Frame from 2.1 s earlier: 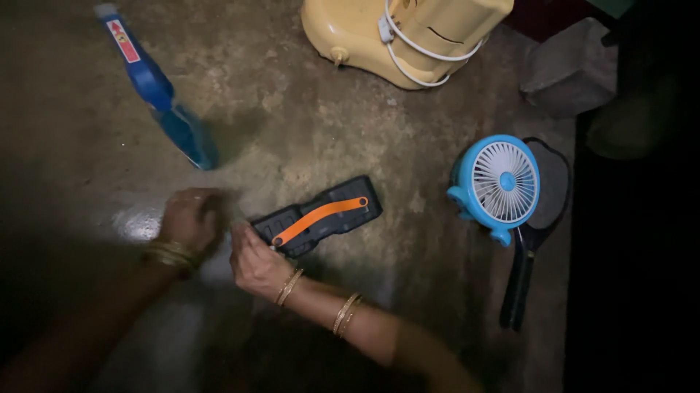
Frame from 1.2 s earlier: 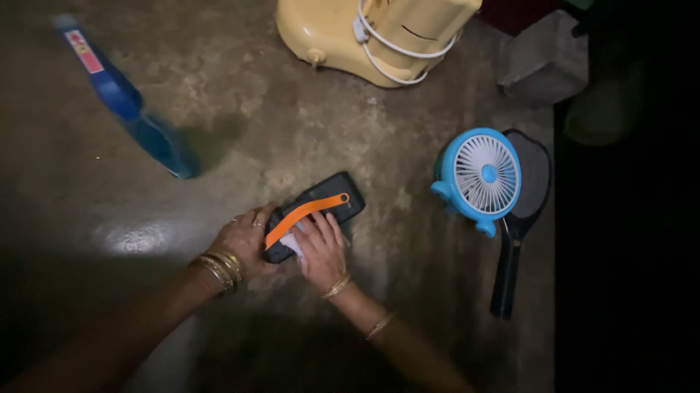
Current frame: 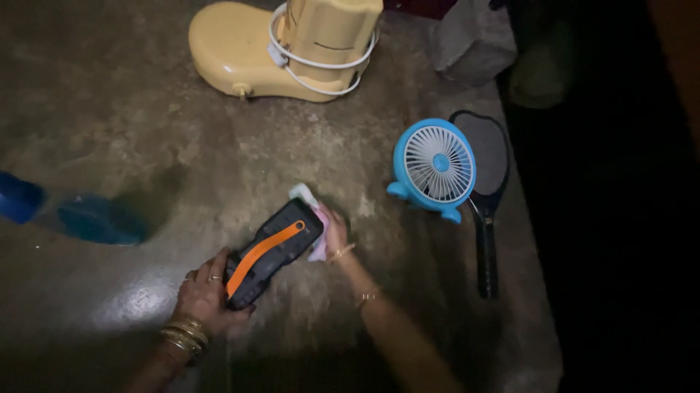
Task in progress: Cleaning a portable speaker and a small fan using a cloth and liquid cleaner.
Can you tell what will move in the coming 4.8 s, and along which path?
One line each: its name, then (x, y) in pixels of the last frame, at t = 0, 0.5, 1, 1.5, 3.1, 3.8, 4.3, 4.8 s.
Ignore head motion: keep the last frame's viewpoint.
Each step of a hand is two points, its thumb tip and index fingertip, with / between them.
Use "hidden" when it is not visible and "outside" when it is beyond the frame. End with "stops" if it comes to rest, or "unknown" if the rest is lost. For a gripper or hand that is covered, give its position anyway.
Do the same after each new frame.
black portable speaker with orange strap: (271, 252) (263, 245) (192, 131) (40, 74) (168, 57) stops
pink and pale blue cloth: (315, 218) (335, 263) (349, 265) (336, 275) (325, 256) (358, 274) (304, 256) (314, 244)
small blue and white fan: (433, 167) (433, 167) (433, 167) (433, 167) (335, 185) (270, 252) (287, 265) (279, 268)
left hand: (247, 312)/(223, 245) (242, 301)/(206, 243) (222, 191)/(147, 172) (116, 140)/(15, 149) (211, 332)/(186, 308) (253, 266)/(212, 212) (295, 317)/(257, 243) (282, 325)/(253, 248)
right hand: (321, 205)/(313, 207) (317, 245)/(318, 239) (331, 250)/(334, 235) (309, 282)/(316, 262) (342, 221)/(335, 220) (347, 250)/(339, 246) (309, 259)/(299, 240) (317, 248)/(313, 231)

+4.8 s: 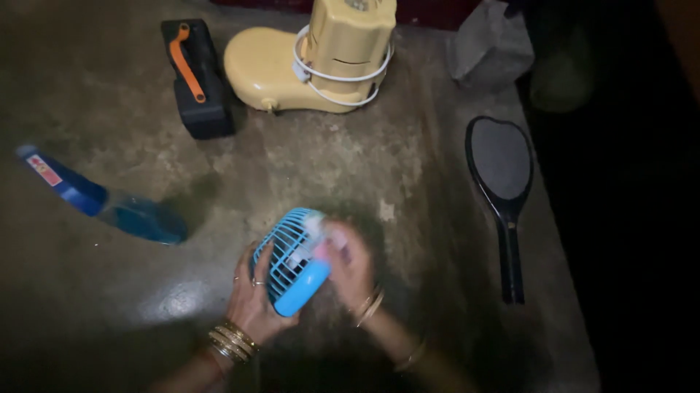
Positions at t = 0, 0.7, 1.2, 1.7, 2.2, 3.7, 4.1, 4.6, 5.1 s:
pink and pale blue cloth: (324, 240) (342, 255) (302, 252) (304, 229) (357, 218) (334, 264) (324, 275) (290, 257) (334, 300)
small blue and white fan: (293, 262) (309, 268) (289, 267) (279, 275) (296, 291) (298, 261) (297, 266) (275, 262) (274, 254)
left hand: (297, 315)/(269, 243) (301, 308)/(265, 248) (290, 329)/(246, 242) (279, 331)/(248, 254) (282, 344)/(278, 257) (286, 262)/(268, 230) (282, 271)/(272, 238) (275, 260)/(266, 229) (269, 236)/(261, 214)
right hand: (327, 244)/(323, 229) (351, 214)/(338, 213) (302, 264)/(303, 252) (304, 230)/(302, 222) (345, 191)/(345, 187) (337, 213)/(333, 204) (330, 273)/(329, 259) (295, 271)/(285, 252) (338, 293)/(331, 281)

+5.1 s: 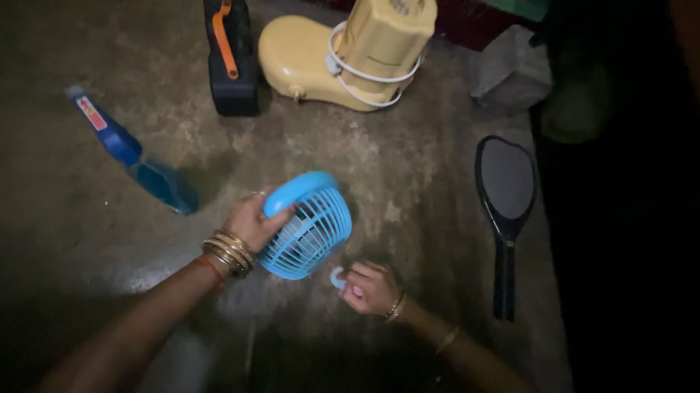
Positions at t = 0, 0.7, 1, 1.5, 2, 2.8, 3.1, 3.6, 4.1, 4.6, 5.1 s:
pink and pale blue cloth: (346, 283) (333, 266) (372, 265) (347, 268) (315, 262) (307, 279) (328, 289) (304, 250) (306, 271) (310, 266) (313, 262)
left hand: (294, 211)/(286, 189) (303, 199)/(291, 185) (308, 199)/(293, 183) (313, 192)/(295, 177) (317, 188)/(295, 189) (330, 196)/(310, 188) (324, 185)/(306, 181) (317, 182)/(297, 181) (320, 186)/(298, 187) (319, 187)/(302, 184) (325, 191)/(310, 187)
right hand: (350, 277)/(345, 264) (339, 245)/(335, 228) (360, 232)/(356, 221) (350, 242)/(345, 223) (311, 239)/(304, 216) (312, 239)/(310, 225) (335, 272)/(332, 256) (300, 247)/(293, 225) (297, 240)/(291, 225) (307, 228)/(306, 218) (316, 224)/(315, 211)

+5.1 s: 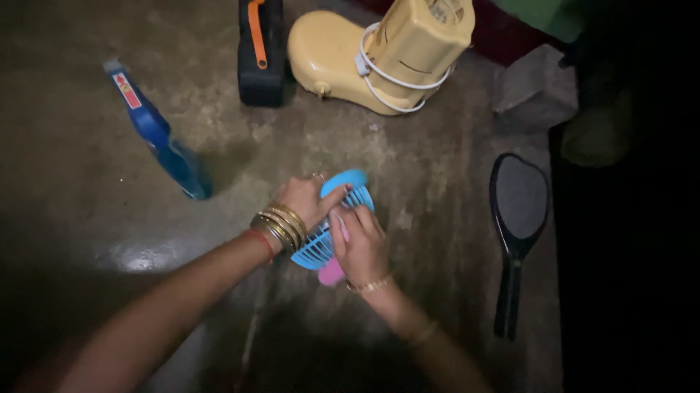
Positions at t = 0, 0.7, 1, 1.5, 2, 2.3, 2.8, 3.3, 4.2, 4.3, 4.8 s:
pink and pale blue cloth: (334, 260) (348, 265) (362, 271) (337, 237) (338, 235) (349, 213) (341, 209) (346, 236) (343, 250) (345, 251) (353, 269)
small blue and white fan: (331, 218) (334, 227) (323, 214) (314, 210) (316, 214) (316, 214) stops
left hand: (350, 191)/(333, 186) (355, 203)/(338, 192) (340, 186)/(316, 182) (324, 159)/(307, 174) (323, 157)/(308, 177) (322, 156)/(307, 173) (320, 156)/(306, 173) (348, 189)/(335, 180) (352, 199)/(331, 186) (353, 198)/(333, 184) (350, 191)/(335, 174)
right hand: (339, 222)/(339, 210) (358, 222)/(360, 215) (371, 240)/(372, 231) (348, 186)/(351, 184) (340, 188)/(343, 187) (324, 212)/(315, 192) (333, 211)/(329, 181) (357, 224)/(353, 199) (351, 206)/(355, 206) (351, 212)/(355, 210) (360, 234)/(363, 231)

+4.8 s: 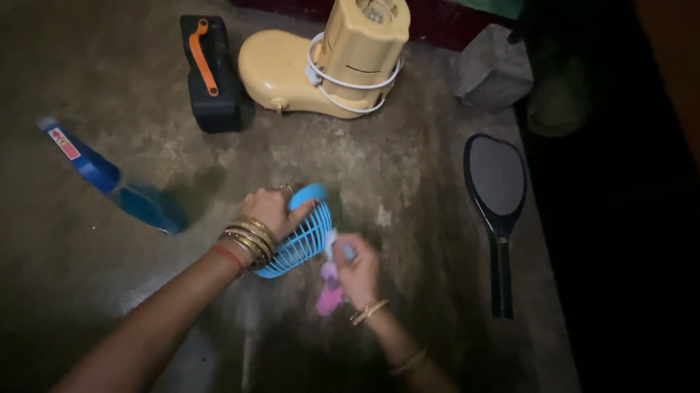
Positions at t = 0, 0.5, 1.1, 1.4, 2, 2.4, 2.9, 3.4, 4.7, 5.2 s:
pink and pale blue cloth: (332, 278) (322, 257) (331, 246) (329, 245) (344, 264) (329, 253) (336, 271) (331, 234) (321, 252) (327, 278)
left hand: (314, 202)/(298, 187) (305, 193)/(289, 180) (308, 199)/(289, 180) (306, 199)/(290, 180) (306, 207)/(292, 188) (309, 210)/(298, 189) (289, 220)/(274, 202) (277, 236)/(265, 200) (286, 261)/(273, 218) (283, 260)/(267, 218)
right hand: (334, 243)/(337, 239) (325, 224)/(327, 219) (338, 204)/(338, 197) (318, 203)/(321, 203) (339, 226)/(340, 225) (322, 213)/(324, 209) (350, 236)/(349, 232) (319, 210)/(323, 203) (305, 233)/(307, 225) (329, 257)/(332, 252)

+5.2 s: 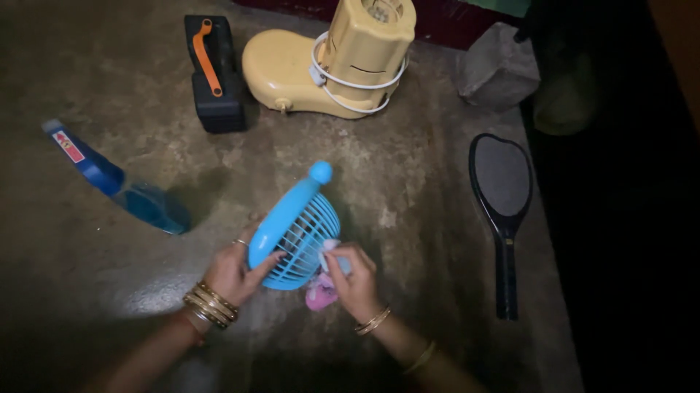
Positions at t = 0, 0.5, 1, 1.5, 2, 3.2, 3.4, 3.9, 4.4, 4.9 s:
pink and pale blue cloth: (326, 277) (325, 257) (323, 268) (329, 266) (321, 268) (310, 266) (315, 282) (312, 272) (347, 309) (323, 287)
small blue and white fan: (294, 234) (293, 238) (295, 238) (292, 240) (286, 237) (282, 246) (285, 250) (284, 250) (286, 254) (272, 262)
left hand: (282, 259)/(266, 217) (283, 264)/(269, 218) (287, 269)/(275, 223) (281, 271)/(267, 226) (276, 267)/(260, 225) (291, 262)/(270, 208) (292, 266)/(274, 212) (291, 269)/(281, 212) (294, 275)/(287, 220) (292, 282)/(290, 229)
right hand: (328, 257)/(331, 252) (309, 227)/(311, 216) (322, 248)/(323, 235) (324, 230)/(323, 220) (329, 253)/(327, 243) (303, 257)/(303, 247) (321, 267)/(320, 259) (297, 248)/(301, 239) (325, 272)/(325, 266) (308, 260)/(310, 254)

